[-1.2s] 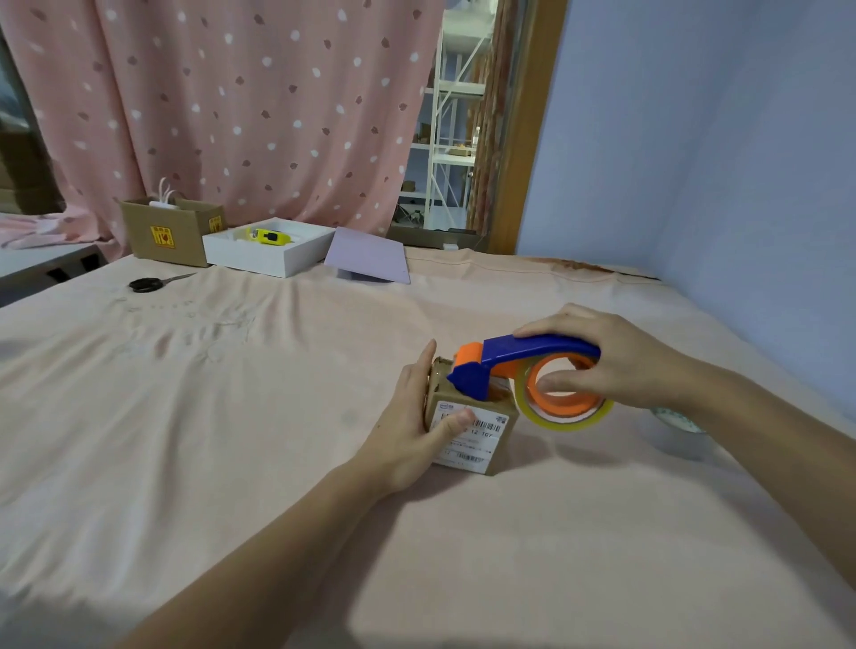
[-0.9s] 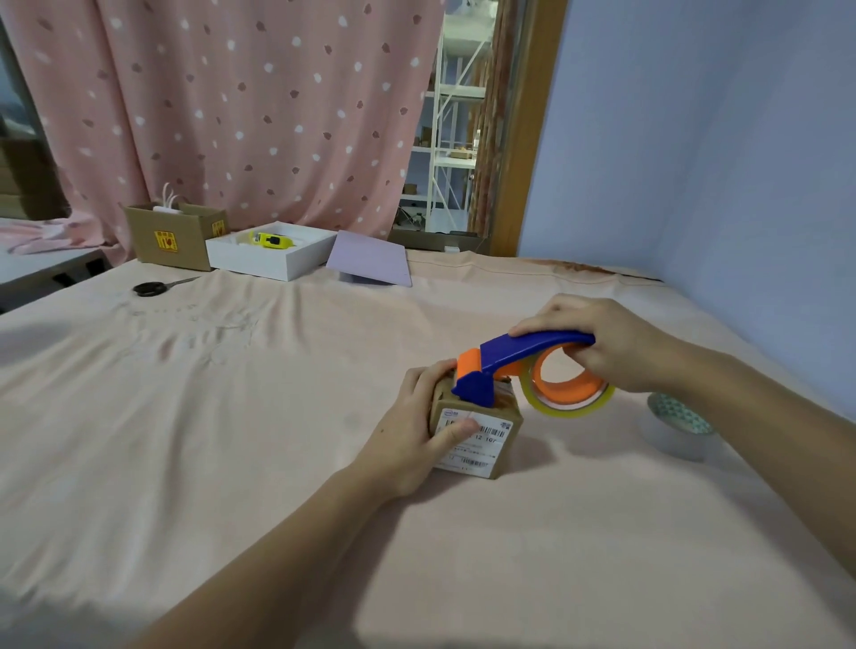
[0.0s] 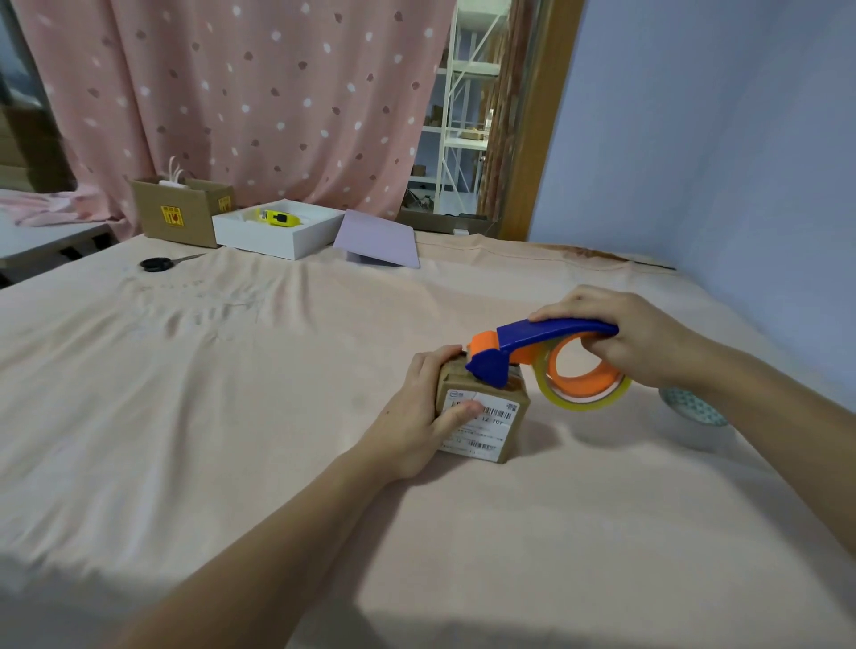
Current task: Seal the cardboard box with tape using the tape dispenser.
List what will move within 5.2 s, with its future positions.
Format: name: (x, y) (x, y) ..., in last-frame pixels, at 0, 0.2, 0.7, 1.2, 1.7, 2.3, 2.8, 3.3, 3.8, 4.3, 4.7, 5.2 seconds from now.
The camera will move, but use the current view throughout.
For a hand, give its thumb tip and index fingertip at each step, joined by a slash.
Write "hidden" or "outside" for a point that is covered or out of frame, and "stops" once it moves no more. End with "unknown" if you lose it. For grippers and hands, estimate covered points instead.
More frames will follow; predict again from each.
blue and orange tape dispenser: (551, 356) (552, 359) (554, 369) (559, 375) (557, 374) (567, 363) (560, 371) (560, 371) (568, 377) (601, 389) (612, 401) (594, 421)
right hand: (581, 342)/(533, 313) (582, 349)/(538, 315) (571, 370)/(549, 325) (574, 368)/(561, 332) (555, 370)/(523, 328) (555, 366)/(513, 325) (562, 387)/(525, 326) (559, 377)/(539, 315) (569, 378)/(542, 332) (602, 400)/(572, 351) (609, 407)/(573, 366) (587, 408)/(543, 406)

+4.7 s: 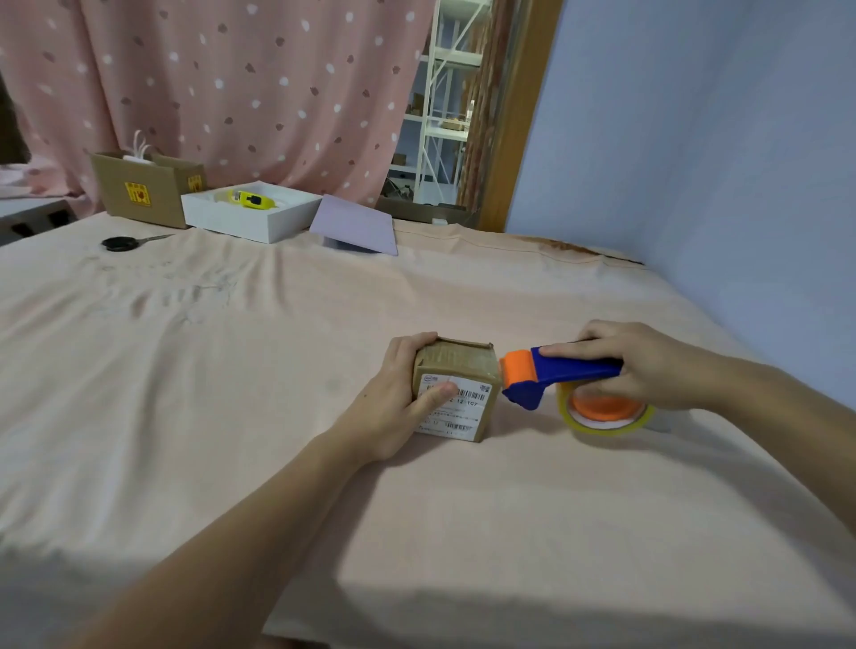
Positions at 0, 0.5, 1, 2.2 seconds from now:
blue and orange tape dispenser: (578, 383) (560, 402) (555, 370) (548, 378)
small cardboard box with white label: (455, 391) (455, 390) (443, 372) (447, 368)
left hand: (452, 381)/(435, 334) (450, 380)/(435, 332) (446, 371)/(409, 315) (450, 369)/(419, 331)
right hand: (575, 389)/(542, 349) (554, 389)/(513, 388) (543, 371)/(520, 334) (553, 383)/(545, 349)

